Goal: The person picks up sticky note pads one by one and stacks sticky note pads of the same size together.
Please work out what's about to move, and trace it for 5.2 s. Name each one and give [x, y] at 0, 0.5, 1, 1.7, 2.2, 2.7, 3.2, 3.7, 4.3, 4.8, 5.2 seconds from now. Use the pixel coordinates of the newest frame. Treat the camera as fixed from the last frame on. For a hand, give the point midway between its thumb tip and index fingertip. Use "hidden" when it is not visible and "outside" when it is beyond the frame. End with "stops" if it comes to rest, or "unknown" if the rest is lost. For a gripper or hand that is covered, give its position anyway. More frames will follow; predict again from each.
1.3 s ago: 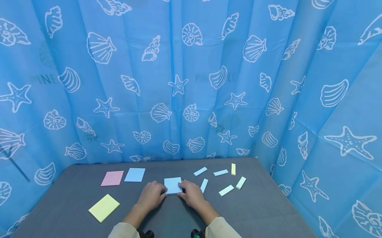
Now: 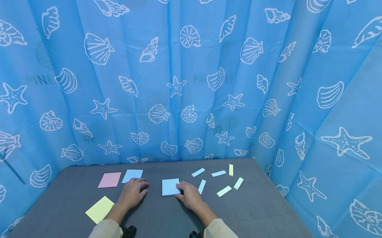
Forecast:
light blue square sticky note pad: [133, 176] [133, 176] [134, 178] [136, 181] [140, 185] [141, 185] [141, 185] [142, 185] [145, 188] stops
left hand: [152, 187] [145, 182] unknown

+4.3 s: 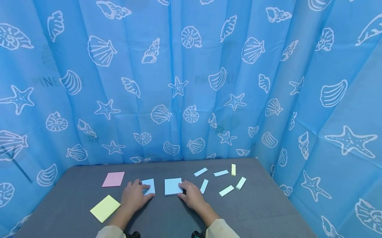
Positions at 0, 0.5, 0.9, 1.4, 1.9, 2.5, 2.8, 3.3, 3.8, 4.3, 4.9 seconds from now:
left hand: [155, 191] [155, 191] [155, 191] [155, 192] [154, 192] [154, 190] [154, 190] [152, 190] [148, 188] [148, 187] [148, 185]

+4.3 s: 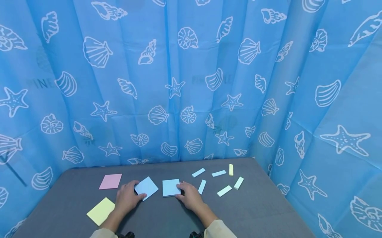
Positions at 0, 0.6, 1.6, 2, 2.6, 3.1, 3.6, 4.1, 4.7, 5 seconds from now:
light blue square sticky note pad: [146, 188] [147, 188] [153, 185] [159, 188] [167, 186] [170, 186] stops
left hand: [145, 189] [146, 186] [147, 180] [154, 182] [161, 182] [167, 184] [170, 189] [170, 192] stops

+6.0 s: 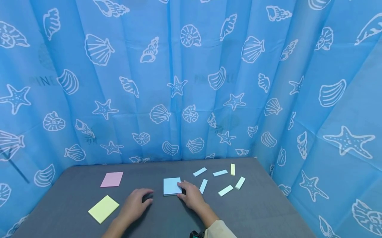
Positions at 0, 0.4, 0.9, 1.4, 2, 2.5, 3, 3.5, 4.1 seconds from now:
left hand: [157, 196] [149, 199] [138, 204] [128, 207] [121, 207] [119, 201] [118, 200] [110, 209] [107, 207]

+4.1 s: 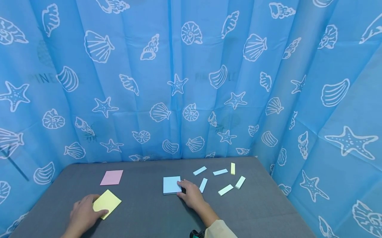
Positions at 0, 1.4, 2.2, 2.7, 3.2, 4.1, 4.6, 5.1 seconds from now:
yellow square sticky note pad: [107, 204] [139, 189] [163, 186] [167, 186] [170, 186] [172, 184] stops
left hand: [107, 206] [132, 184] [157, 179] [166, 183] [170, 189] stops

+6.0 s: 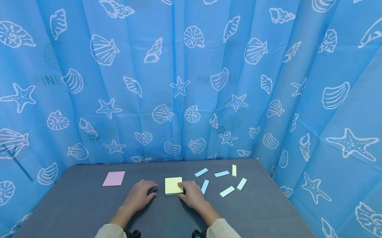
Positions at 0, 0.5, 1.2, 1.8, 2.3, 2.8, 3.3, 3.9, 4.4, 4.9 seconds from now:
pink square sticky note pad: [114, 178] [114, 178] [114, 178] [115, 179] [120, 182] [124, 187] [129, 190] stops
left hand: [161, 191] [145, 185] [131, 181] [128, 184] [131, 187] [134, 193] [138, 197] [137, 195] [136, 195] [139, 195]

